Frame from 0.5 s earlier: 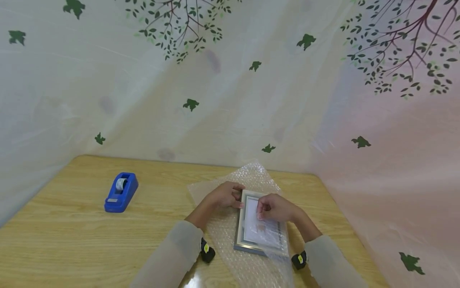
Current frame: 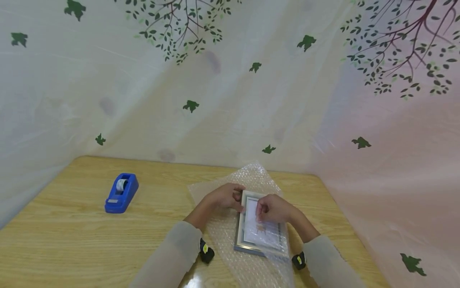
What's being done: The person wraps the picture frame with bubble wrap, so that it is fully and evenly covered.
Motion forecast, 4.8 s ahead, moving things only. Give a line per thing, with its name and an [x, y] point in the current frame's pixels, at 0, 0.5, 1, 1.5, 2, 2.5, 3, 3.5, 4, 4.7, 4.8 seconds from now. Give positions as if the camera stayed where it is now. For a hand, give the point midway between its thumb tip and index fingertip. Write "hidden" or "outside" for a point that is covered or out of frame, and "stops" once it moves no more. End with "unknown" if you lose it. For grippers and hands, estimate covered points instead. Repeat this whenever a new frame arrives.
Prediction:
left hand: [246, 199] [249, 210] [248, 206] [248, 206] [248, 207] [249, 205] [242, 191] [217, 181] [200, 184] [214, 191] [218, 191]
right hand: [260, 218] [260, 217] [269, 211] [276, 201] [277, 202] stops

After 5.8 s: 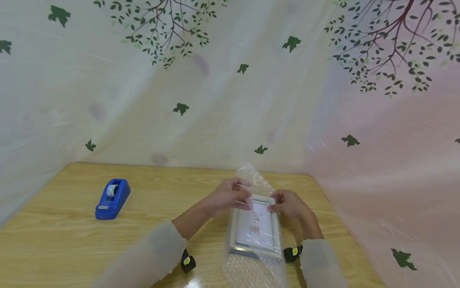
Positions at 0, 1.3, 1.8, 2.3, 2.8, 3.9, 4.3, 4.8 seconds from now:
left hand: [251, 190] [265, 213] [266, 218] [265, 220] [266, 219] [243, 212] [246, 215] [248, 217]

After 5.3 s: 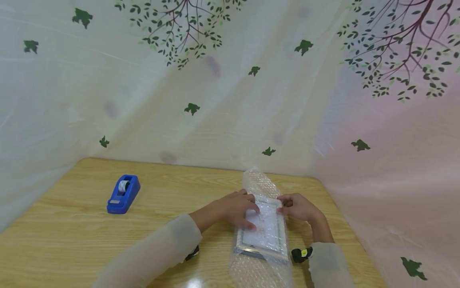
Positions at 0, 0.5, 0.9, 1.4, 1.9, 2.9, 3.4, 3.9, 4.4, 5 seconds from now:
right hand: [278, 205] [278, 203] [281, 190] [274, 185] [267, 182] [262, 175] [265, 171] [264, 170] [260, 172] [263, 197]

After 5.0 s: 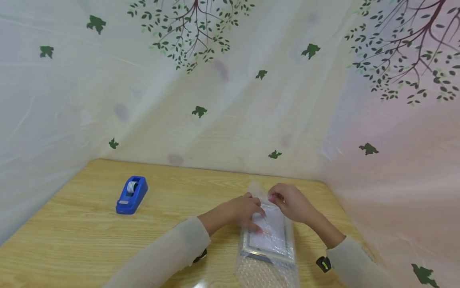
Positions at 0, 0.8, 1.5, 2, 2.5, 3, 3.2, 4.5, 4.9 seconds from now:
left hand: [263, 225] [261, 227] [255, 230] [253, 231] [251, 232] [249, 222] [250, 210] stops
right hand: [270, 200] [267, 217] [265, 221] [263, 223] [262, 226] [263, 232] [263, 232] [263, 233] [265, 236]

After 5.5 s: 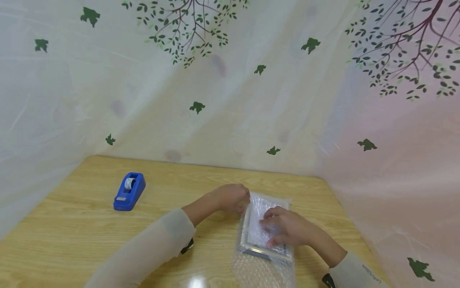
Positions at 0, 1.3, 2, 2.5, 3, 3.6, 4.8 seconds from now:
left hand: [246, 209] [248, 206] [243, 211] [240, 263] [240, 272] [249, 271] [274, 252]

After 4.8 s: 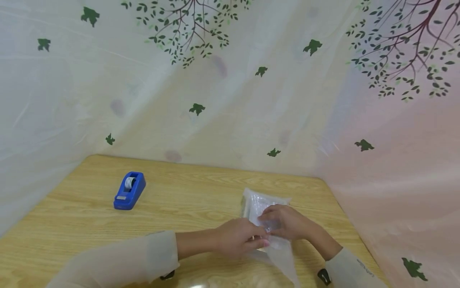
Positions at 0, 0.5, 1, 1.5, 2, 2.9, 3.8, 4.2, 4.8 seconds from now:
left hand: [267, 245] [264, 231] [262, 229] [264, 230] [261, 231] [257, 232] [260, 225] [261, 220] [263, 216]
right hand: [264, 226] [266, 222] [273, 209] [274, 212] [277, 220] stops

